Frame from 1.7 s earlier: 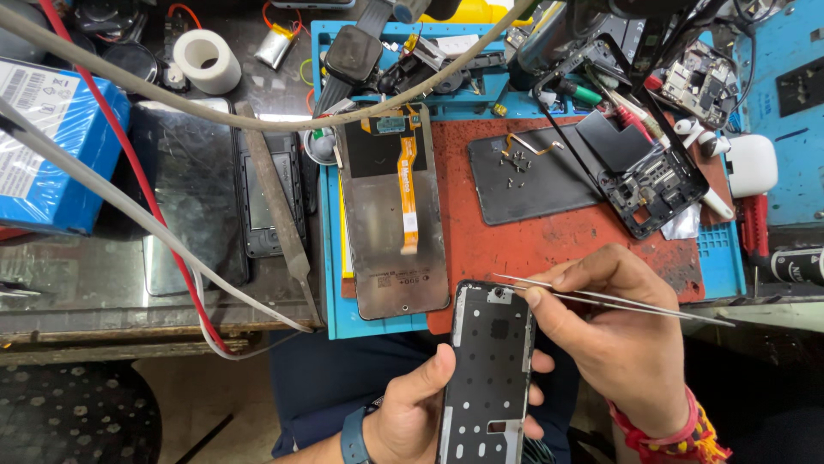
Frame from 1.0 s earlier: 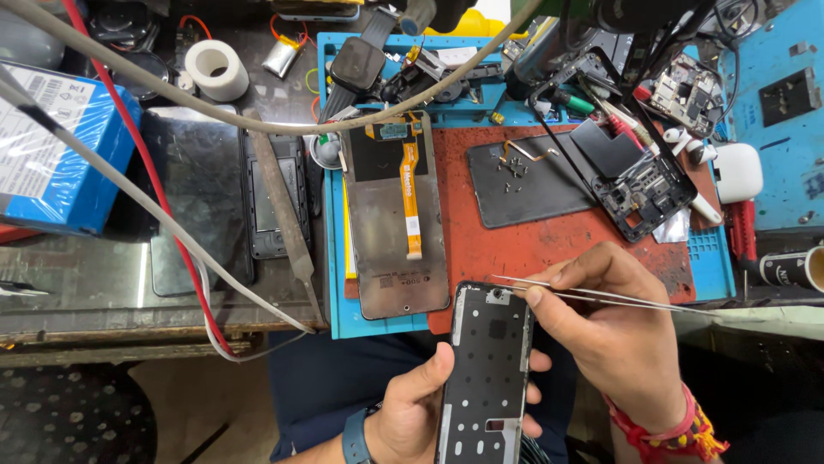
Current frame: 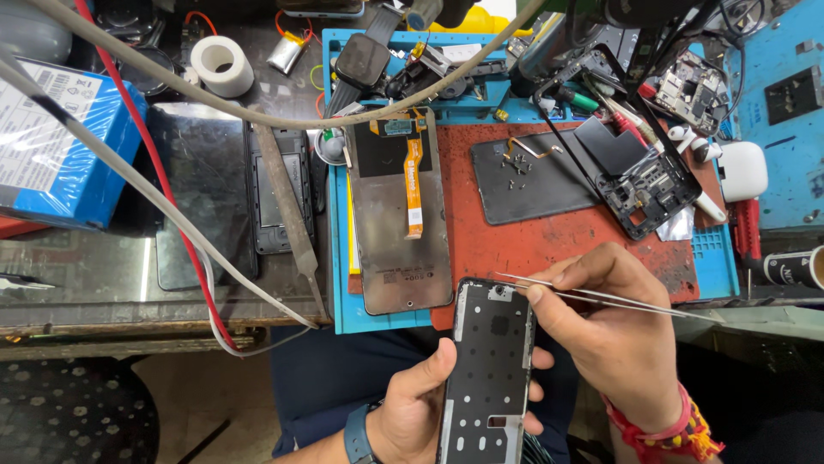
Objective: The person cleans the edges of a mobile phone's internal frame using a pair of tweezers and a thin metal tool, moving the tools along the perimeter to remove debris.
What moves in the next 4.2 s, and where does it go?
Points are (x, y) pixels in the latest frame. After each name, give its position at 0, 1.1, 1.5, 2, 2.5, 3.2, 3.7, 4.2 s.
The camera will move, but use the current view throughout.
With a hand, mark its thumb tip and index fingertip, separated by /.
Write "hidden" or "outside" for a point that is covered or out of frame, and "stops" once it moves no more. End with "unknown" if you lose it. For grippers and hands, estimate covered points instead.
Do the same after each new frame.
metal tweezers: (610, 298) (613, 304) (609, 302) (621, 348) (627, 384) (645, 304) (635, 301) (637, 298)
left hand: (446, 333)/(525, 336) (449, 341)/(528, 344) (444, 334)/(525, 335) (438, 337)/(520, 337) (437, 335)/(522, 337) (441, 344)/(524, 335) (458, 358)/(530, 339) (467, 362)/(533, 340)
right hand: (538, 290)/(563, 287) (535, 294)/(564, 291) (541, 292)/(569, 290) (578, 314)/(594, 312) (584, 349)/(600, 345) (581, 300)/(602, 279) (566, 295)/(609, 265) (563, 295)/(591, 284)

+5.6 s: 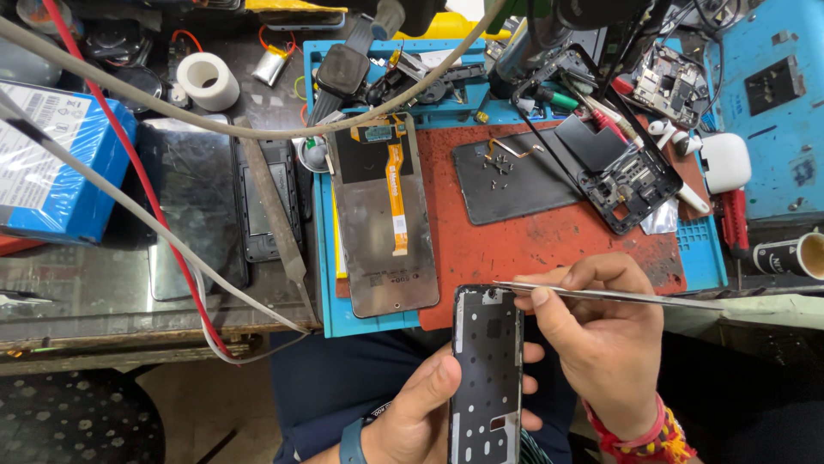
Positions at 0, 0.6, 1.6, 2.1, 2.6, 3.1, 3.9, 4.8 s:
metal tweezers: (608, 295) (607, 292) (602, 290) (604, 291) (602, 288) (600, 295) (609, 291) (599, 416)
right hand: (543, 289)/(571, 282) (544, 289)/(571, 283) (540, 290)/(564, 282) (541, 288)/(568, 282) (543, 289)/(567, 281) (537, 292)/(565, 284) (553, 293)/(576, 282) (568, 367)/(579, 366)

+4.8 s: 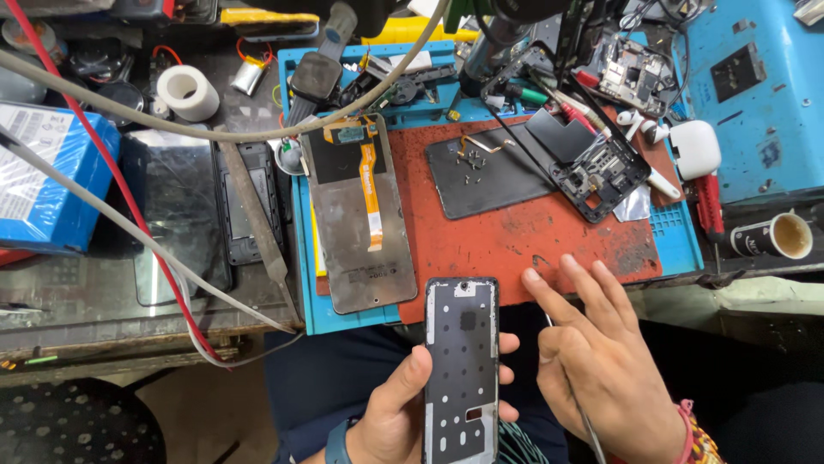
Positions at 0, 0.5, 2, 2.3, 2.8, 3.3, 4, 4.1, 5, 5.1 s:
black phone internal frame: (461, 372) (459, 367) (474, 364) stops
metal tweezers: (575, 394) (610, 320) (594, 277) stops
left hand: (419, 345)/(496, 331) (409, 334)/(489, 323) (449, 360)/(495, 320) (447, 359)/(497, 321) (444, 356)/(497, 321) (442, 355)/(495, 317) stops
right hand: (546, 350)/(554, 347) (561, 301)/(578, 292) (531, 278)/(579, 260) (532, 276)/(580, 258) (534, 275)/(575, 260) (534, 274)/(578, 260) (535, 276)/(580, 263) (533, 276)/(580, 261) (535, 283)/(568, 269) (538, 281)/(575, 271)

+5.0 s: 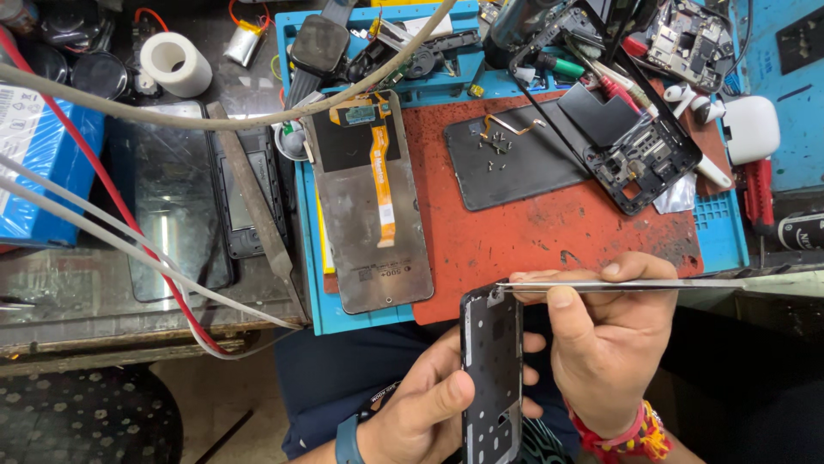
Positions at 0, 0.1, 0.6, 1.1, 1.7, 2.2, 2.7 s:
right hand: (561, 286)/(600, 272) (565, 285)/(608, 274) (557, 288)/(607, 275) (547, 290)/(556, 275) (554, 289)/(590, 274) (556, 286)/(601, 274) (557, 289)/(599, 271)

